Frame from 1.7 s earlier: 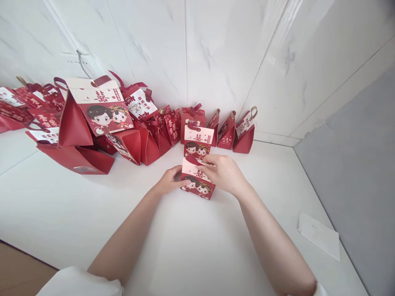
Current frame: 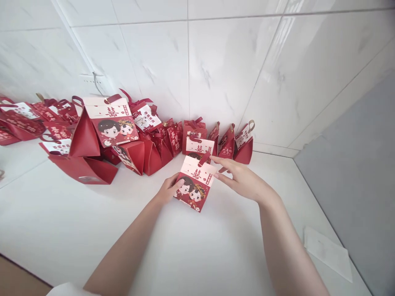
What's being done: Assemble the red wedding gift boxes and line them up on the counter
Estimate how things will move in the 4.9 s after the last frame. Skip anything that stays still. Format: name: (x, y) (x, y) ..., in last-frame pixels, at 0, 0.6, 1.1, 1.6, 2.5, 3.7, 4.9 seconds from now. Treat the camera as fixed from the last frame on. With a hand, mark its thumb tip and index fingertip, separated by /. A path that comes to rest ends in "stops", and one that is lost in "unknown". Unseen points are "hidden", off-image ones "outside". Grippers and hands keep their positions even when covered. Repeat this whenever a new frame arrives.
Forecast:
red and cream gift box with cartoon couple: (194, 184) (194, 189) (196, 192) (198, 191) (187, 171) (190, 179) (187, 174)
left hand: (184, 180)/(188, 177) (187, 185)/(188, 179) (191, 190)/(191, 182) (192, 189)/(193, 180) (171, 168)/(179, 167) (170, 168)/(193, 174) (172, 178)/(171, 158)
right hand: (219, 172)/(211, 160) (209, 166)/(204, 165) (197, 178)/(206, 184) (215, 175)/(211, 169) (197, 178)/(197, 167) (207, 177)/(198, 180) (207, 180)/(202, 182)

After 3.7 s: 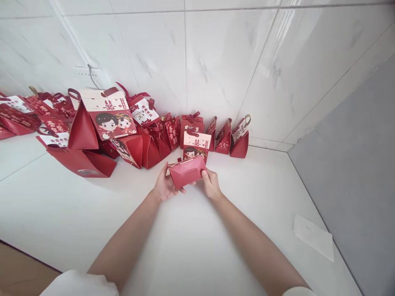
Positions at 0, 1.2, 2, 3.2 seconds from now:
red and cream gift box with cartoon couple: (187, 172) (184, 168) (180, 188) (180, 188)
left hand: (168, 162)/(189, 168) (169, 172)/(168, 153) (167, 153)/(174, 156) (174, 207)/(163, 184)
right hand: (203, 170)/(194, 173) (203, 173)/(198, 175) (207, 169)/(203, 169) (204, 172)/(200, 172)

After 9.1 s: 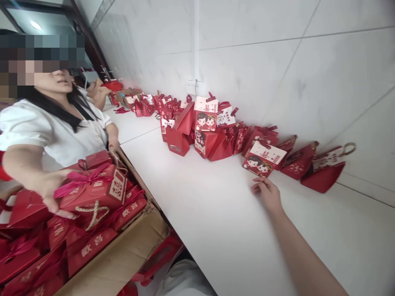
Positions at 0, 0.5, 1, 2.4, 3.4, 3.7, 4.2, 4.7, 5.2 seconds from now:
red and cream gift box with cartoon couple: (263, 159) (263, 159) (262, 154) (250, 181) (252, 182) (254, 180) (252, 180) (253, 185) (252, 185)
right hand: (258, 181)/(255, 180) (263, 173)/(261, 172) (278, 151)/(279, 146) (277, 177)/(273, 178) (266, 170)/(263, 169) (270, 167)/(267, 171) (267, 165)/(264, 174) (276, 174)/(270, 166) (268, 174)/(263, 174)

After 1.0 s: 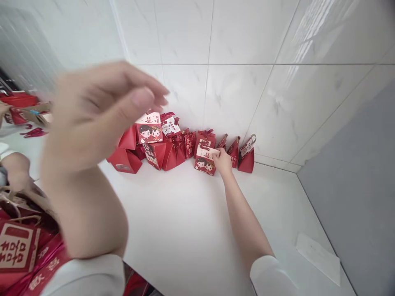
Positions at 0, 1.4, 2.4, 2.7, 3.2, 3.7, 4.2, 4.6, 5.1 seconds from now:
red and cream gift box with cartoon couple: (206, 160) (198, 187) (199, 187) (202, 184) (200, 185) (201, 189) stops
left hand: (164, 113)/(174, 111) (193, 174)/(201, 175) (198, 178)/(196, 177) (201, 170)/(199, 171) (199, 161)/(199, 159) (199, 177)/(194, 177) (201, 178)/(198, 177) (198, 177)/(200, 177) (199, 177)/(192, 178)
right hand: (214, 154)/(215, 150) (213, 177)/(211, 179) (205, 173)/(203, 173) (209, 170)/(208, 174) (204, 170)/(205, 178) (213, 175)/(208, 169) (208, 176)/(205, 177) (208, 177)/(209, 177) (205, 167)/(206, 170)

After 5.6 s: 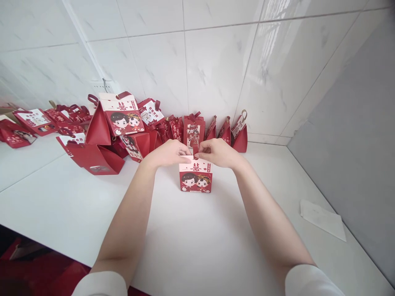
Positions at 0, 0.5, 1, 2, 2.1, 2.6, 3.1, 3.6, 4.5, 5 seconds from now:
left hand: (191, 162)/(191, 162) (192, 163)/(190, 162) (193, 160)/(191, 162) (196, 160)/(187, 161) (195, 161)/(184, 161) (194, 162)/(185, 160) (193, 162)/(190, 162) (194, 162)/(184, 161) (192, 161)/(192, 160) (196, 165)/(179, 156)
right hand: (198, 156)/(204, 159) (198, 159)/(203, 161) (199, 157)/(200, 161) (203, 156)/(202, 159) (202, 156)/(202, 159) (198, 161)/(203, 162) (200, 163)/(202, 161) (197, 159)/(199, 161) (208, 151)/(197, 155) (205, 165)/(192, 149)

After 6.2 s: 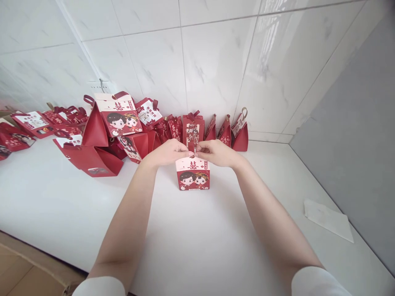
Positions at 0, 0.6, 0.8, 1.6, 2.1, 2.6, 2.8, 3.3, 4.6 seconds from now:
red and cream gift box with cartoon couple: (193, 173) (193, 174) (193, 174) (199, 160) (201, 158) (200, 162) (203, 160) (204, 158) (200, 155)
left hand: (194, 155)/(183, 162) (193, 155)/(185, 163) (193, 154)/(183, 162) (197, 151)/(198, 141) (190, 157)/(193, 154) (187, 158)/(192, 158) (190, 162)/(189, 160) (192, 163)/(198, 160) (202, 174)/(188, 149)
right hand: (197, 155)/(200, 158) (196, 160)/(200, 157) (197, 159)/(201, 157) (209, 155)/(208, 152) (204, 161)/(201, 155) (206, 174)/(205, 162) (211, 166)/(212, 158) (216, 161)/(209, 160) (210, 166)/(209, 165)

